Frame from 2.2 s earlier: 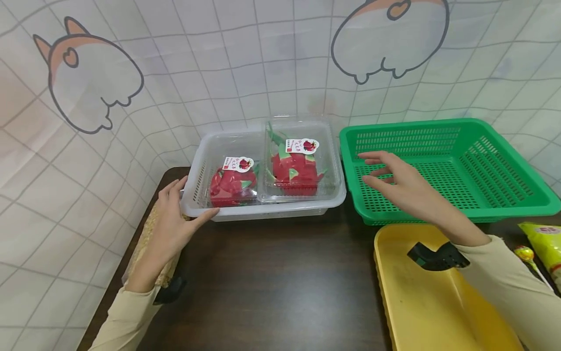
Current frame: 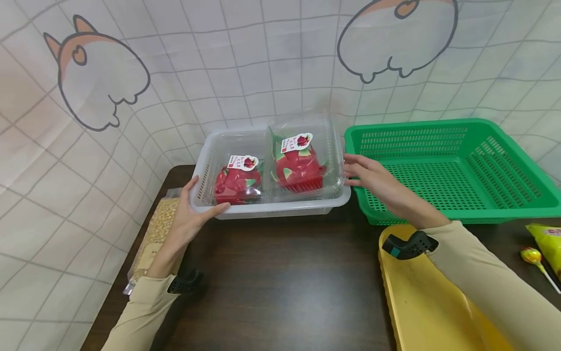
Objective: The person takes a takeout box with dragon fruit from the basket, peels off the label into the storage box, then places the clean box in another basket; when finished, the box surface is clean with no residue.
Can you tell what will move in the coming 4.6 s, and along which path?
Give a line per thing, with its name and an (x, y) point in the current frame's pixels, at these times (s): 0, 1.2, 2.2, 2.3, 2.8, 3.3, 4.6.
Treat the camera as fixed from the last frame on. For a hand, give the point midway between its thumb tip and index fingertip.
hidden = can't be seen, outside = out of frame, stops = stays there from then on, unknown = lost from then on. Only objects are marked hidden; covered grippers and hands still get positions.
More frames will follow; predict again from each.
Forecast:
clear plastic box with dragon fruit: (304, 159) (302, 157) (307, 147) (308, 145) (304, 179) (304, 241) (307, 272)
white dragon fruit label: (297, 142) (292, 140) (306, 127) (306, 125) (300, 151) (300, 219) (302, 259)
right hand: (338, 160) (320, 151) (338, 143) (339, 142) (354, 154) (357, 190) (349, 215)

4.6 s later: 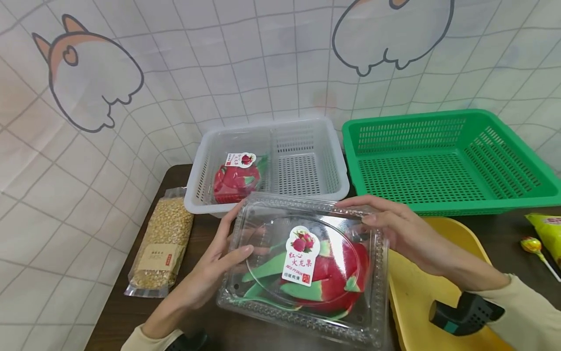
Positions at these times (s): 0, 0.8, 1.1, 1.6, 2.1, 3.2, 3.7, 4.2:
clear plastic box with dragon fruit: (306, 268) (299, 269) (301, 268) (300, 262) (300, 258) (301, 254) stops
white dragon fruit label: (301, 255) (295, 255) (297, 254) (297, 247) (299, 243) (297, 238) stops
right hand: (347, 210) (343, 219) (346, 221) (344, 224) (348, 226) (345, 223) stops

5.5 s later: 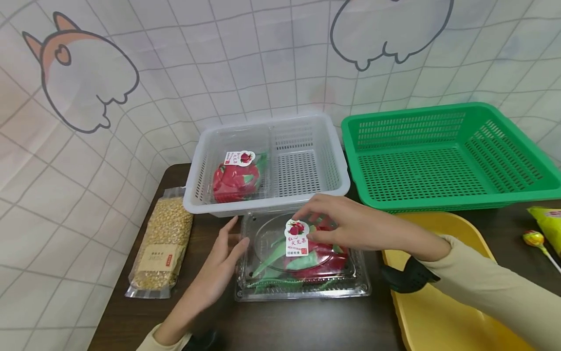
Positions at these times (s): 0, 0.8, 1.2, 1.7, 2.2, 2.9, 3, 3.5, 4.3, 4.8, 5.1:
white dragon fruit label: (296, 238) (296, 238) (296, 238) (295, 239) (296, 242) (317, 260) (329, 256) (398, 252) (412, 284) stops
left hand: (244, 224) (274, 237) unknown
right hand: (299, 227) (297, 224) (291, 227) (287, 221) (289, 230) (315, 243) (329, 242) (403, 239) (404, 272) (397, 273) (396, 272)

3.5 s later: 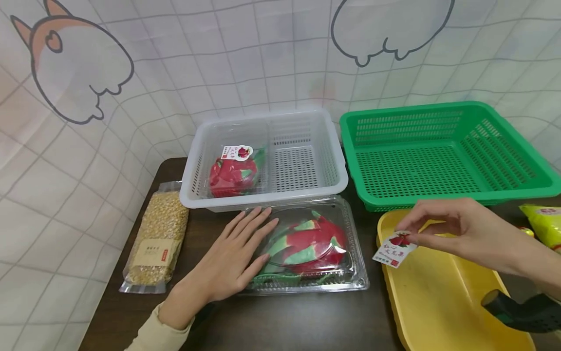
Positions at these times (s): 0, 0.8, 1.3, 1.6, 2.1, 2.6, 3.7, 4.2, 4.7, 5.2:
white dragon fruit label: (395, 249) (407, 280) (405, 283) stops
left hand: (274, 235) (274, 234) (273, 234) (273, 234) (274, 235) (273, 235) (254, 230) (243, 224) (245, 224) (247, 227)
right hand: (400, 235) (399, 268) (392, 268) (391, 268) (394, 260) (380, 239) (344, 220) (342, 226) (342, 226) (346, 236)

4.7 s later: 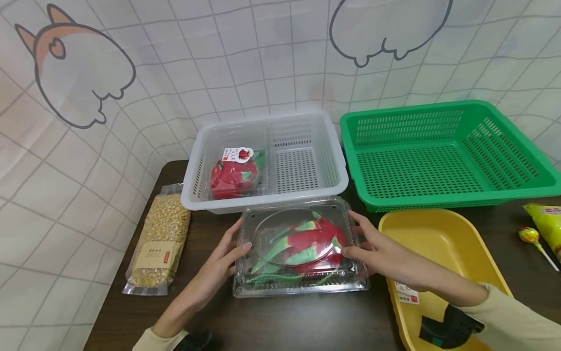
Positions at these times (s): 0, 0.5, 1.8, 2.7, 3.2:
clear plastic box with dragon fruit: (299, 247) (299, 256) (305, 232) (321, 288) (323, 289)
left hand: (247, 226) (248, 229) (236, 215) (264, 232) (271, 229)
right hand: (343, 227) (347, 238) (352, 181) (338, 233) (335, 236)

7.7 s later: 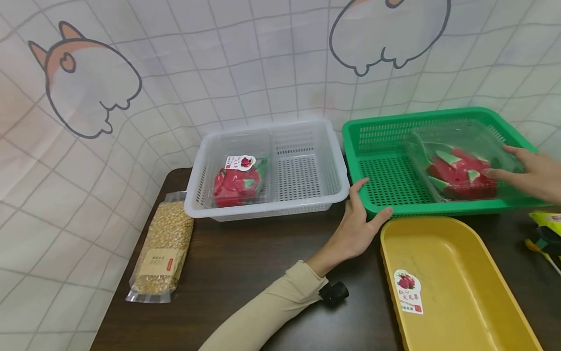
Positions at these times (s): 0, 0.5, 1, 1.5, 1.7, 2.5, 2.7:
left hand: (374, 190) (374, 190) (373, 190) (358, 212) (337, 224) (204, 193) (208, 191)

